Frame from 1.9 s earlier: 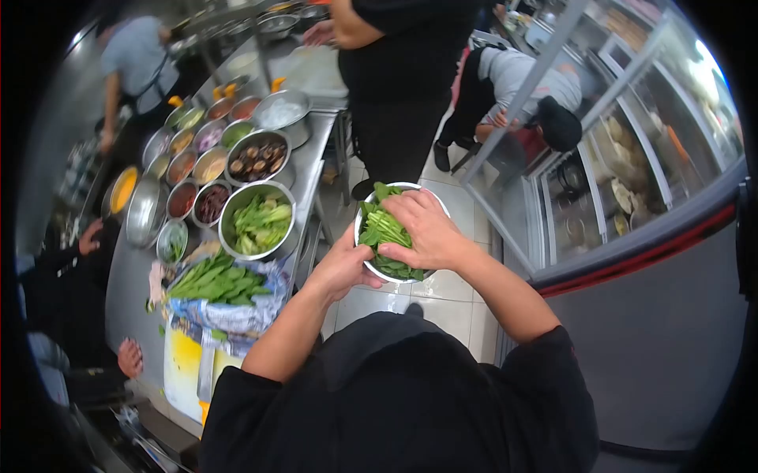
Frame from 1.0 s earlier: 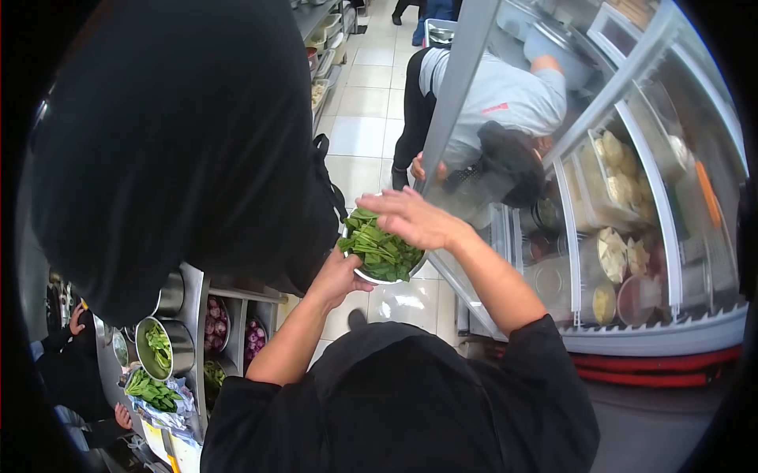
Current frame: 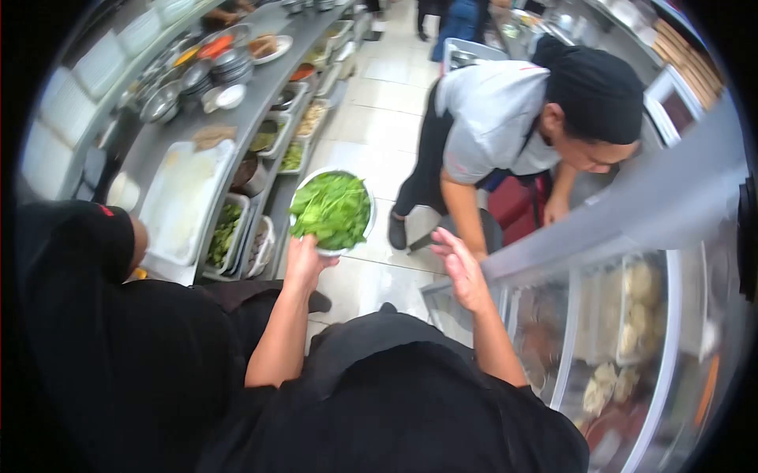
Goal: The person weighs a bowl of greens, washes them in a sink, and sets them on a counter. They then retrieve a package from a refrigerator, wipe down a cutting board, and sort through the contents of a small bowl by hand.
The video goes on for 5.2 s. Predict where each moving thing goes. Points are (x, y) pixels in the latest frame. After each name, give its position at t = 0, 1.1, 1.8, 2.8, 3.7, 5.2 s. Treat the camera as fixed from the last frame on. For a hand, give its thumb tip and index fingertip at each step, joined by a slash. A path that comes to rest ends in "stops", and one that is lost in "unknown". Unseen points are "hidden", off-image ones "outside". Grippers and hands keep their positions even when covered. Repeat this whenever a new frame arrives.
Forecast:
steel bowl of chopped leafy greens: (332, 212) (194, 72) (206, 48) (212, 38) (189, 54) (396, 409)
left hand: (317, 235)/(327, 223) (179, 83)/(183, 83) (197, 54)/(200, 56) (206, 44)/(206, 49) (184, 63)/(182, 67) (410, 386)/(411, 399)
right hand: (449, 257)/(441, 232) (313, 144)/(324, 137) (294, 51)/(294, 57) (276, 34)/(271, 37) (263, 39)/(256, 44) (384, 440)/(376, 448)

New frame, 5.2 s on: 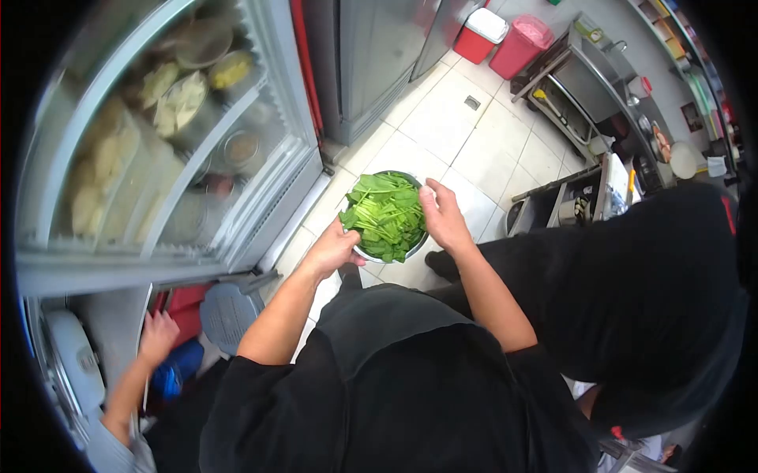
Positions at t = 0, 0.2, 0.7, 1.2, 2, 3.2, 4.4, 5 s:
steel bowl of chopped leafy greens: (386, 216) (416, 159) (487, 74) (537, 54) (612, 64) (591, 39) (610, 63) (607, 57)
small empty steel bowl: hidden hidden (646, 121) (646, 121) (646, 121) (611, 77) (602, 77) (602, 77)
left hand: (359, 236)/(364, 215) (398, 173)/(397, 144) (475, 81)/(470, 69) (524, 50)/(524, 48) (598, 60)/(597, 61) (594, 41)/(588, 37) (608, 61)/(606, 58) (605, 55)/(603, 54)
right hand: (420, 192)/(429, 180) (396, 145)/(423, 126) (480, 55)/(483, 55) (537, 42)/(535, 38) (607, 50)/(609, 48) (622, 80)/(624, 83) (607, 67)/(608, 59) (605, 59)/(607, 54)

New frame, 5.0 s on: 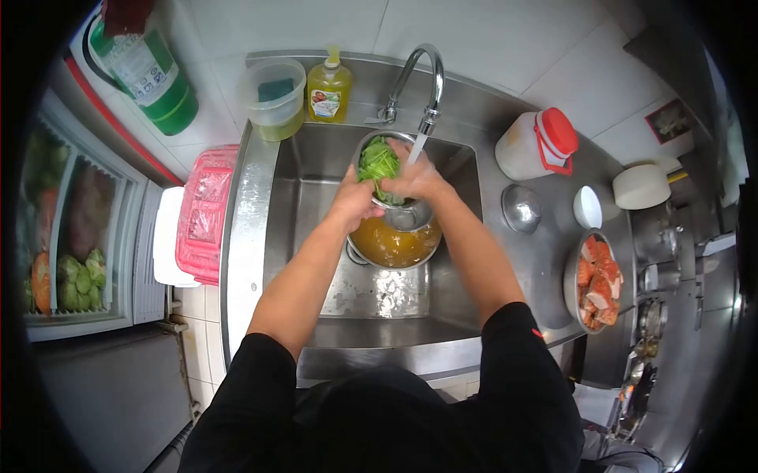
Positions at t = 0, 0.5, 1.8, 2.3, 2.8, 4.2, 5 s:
steel bowl of chopped leafy greens: (388, 169) (383, 172) (383, 185) (387, 188) (386, 191) (417, 175) (379, 210)
left hand: (374, 183)/(372, 164) (370, 188)/(357, 162) (368, 196)/(356, 166) (363, 203)/(353, 173) (368, 202)/(357, 173) (425, 163)/(415, 135) (362, 221)/(359, 205)
right hand: (383, 184)/(389, 140) (375, 192)/(379, 152) (376, 206)/(377, 154) (409, 168)/(415, 160) (379, 195)/(389, 156) (399, 166)/(434, 159) (376, 230)/(364, 198)

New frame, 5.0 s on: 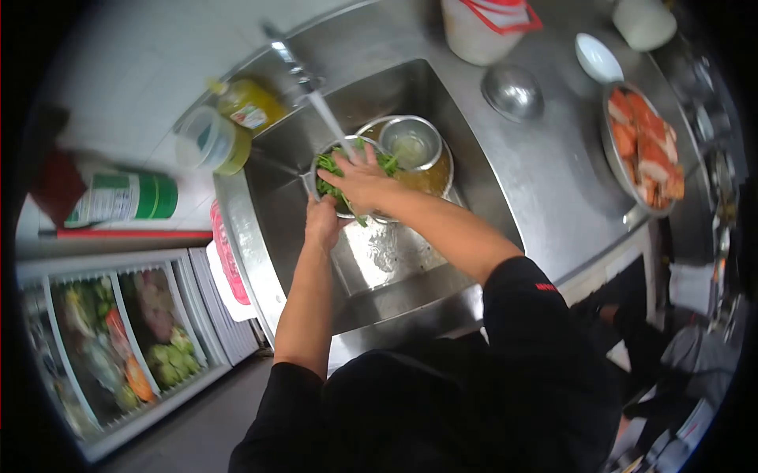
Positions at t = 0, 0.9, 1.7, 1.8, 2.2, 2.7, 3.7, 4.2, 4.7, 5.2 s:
steel bowl of chopped leafy greens: (348, 177) (320, 212) (280, 250) (286, 250) (304, 236) (329, 183) (359, 122) (271, 241) (248, 277) (251, 278)
small empty steel bowl: (410, 144) (410, 144) (387, 131) (435, 103) (518, 144) stops
left hand: (335, 198)/(329, 182) (304, 244)/(302, 228) (271, 287)/(270, 266) (275, 286)/(274, 266) (291, 270)/(292, 251) (320, 210)/(310, 184) (342, 115)/(348, 94) (250, 263)/(242, 222) (235, 306)/(219, 265) (241, 300)/(224, 258)
right hand: (354, 198)/(326, 175) (421, 151)/(428, 153) (419, 128)/(389, 106) (478, 117)/(449, 81) (525, 186)/(519, 149) (328, 203)/(328, 141) (315, 133)/(360, 97) (248, 269)/(256, 218) (246, 313)/(229, 267) (246, 321)/(232, 267)

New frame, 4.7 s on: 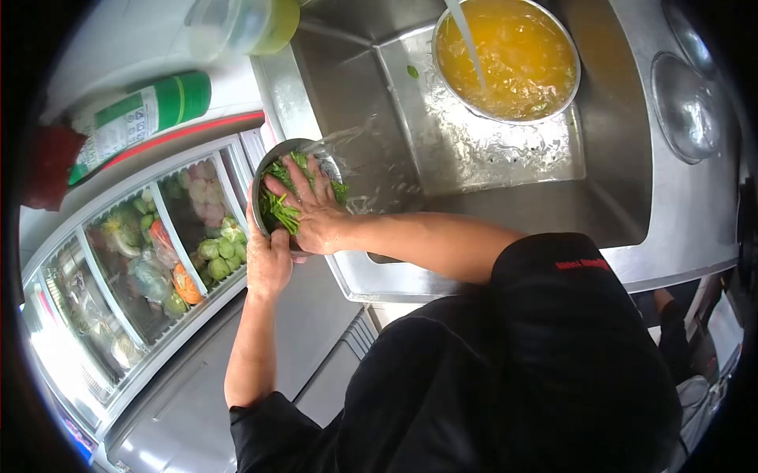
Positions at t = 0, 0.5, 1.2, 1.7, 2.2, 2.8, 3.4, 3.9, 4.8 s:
steel bowl of chopped leafy greens: (297, 194) (300, 195) (330, 186) (386, 167) (352, 185) (310, 256) (279, 353) outside outside
left hand: (278, 237)/(254, 183) (286, 234)/(260, 177) (309, 223)/(287, 154) (361, 198)/(355, 162) (329, 220)/(317, 185) (305, 295)/(289, 264) (241, 358)/(242, 319) outside outside
right hand: (294, 241)/(271, 180) (295, 246)/(275, 178) (305, 227)/(297, 158) (379, 212)/(351, 133) outside outside (430, 430)/(440, 428) (392, 448)/(399, 448) (377, 443)/(369, 439)

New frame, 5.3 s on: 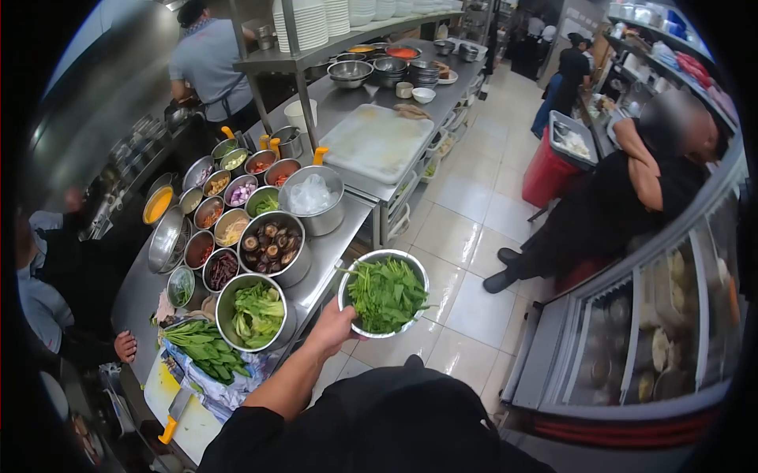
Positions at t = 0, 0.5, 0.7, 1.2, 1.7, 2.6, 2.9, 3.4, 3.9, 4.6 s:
steel bowl of chopped leafy greens: (384, 293) (387, 191) (373, 157) (296, 178) (259, 315) (229, 316) (231, 278) (259, 200) (366, 115) (379, 85)
handful of golden fried garlic cloves: hidden hidden hidden hidden hidden (213, 179) (202, 179) (280, 138) (357, 109) (374, 79)
left hand: (356, 312)/(361, 294) (364, 211)/(362, 200) (350, 178)/(348, 171) (290, 195)/(277, 194) (275, 330)/(261, 337) (239, 333)/(226, 336) (232, 305)/(221, 303) (249, 221)/(239, 212) (356, 115)/(349, 114) (375, 89)/(376, 93)
right hand: (463, 431)/(465, 440) (456, 193)/(456, 196) (435, 160)/(435, 161) (319, 138)/(307, 131) (217, 177)/(209, 180) (202, 177)/(202, 181) (199, 158)/(193, 179) (261, 190)/(251, 194) (408, 97)/(406, 94) (441, 99)/(439, 96)

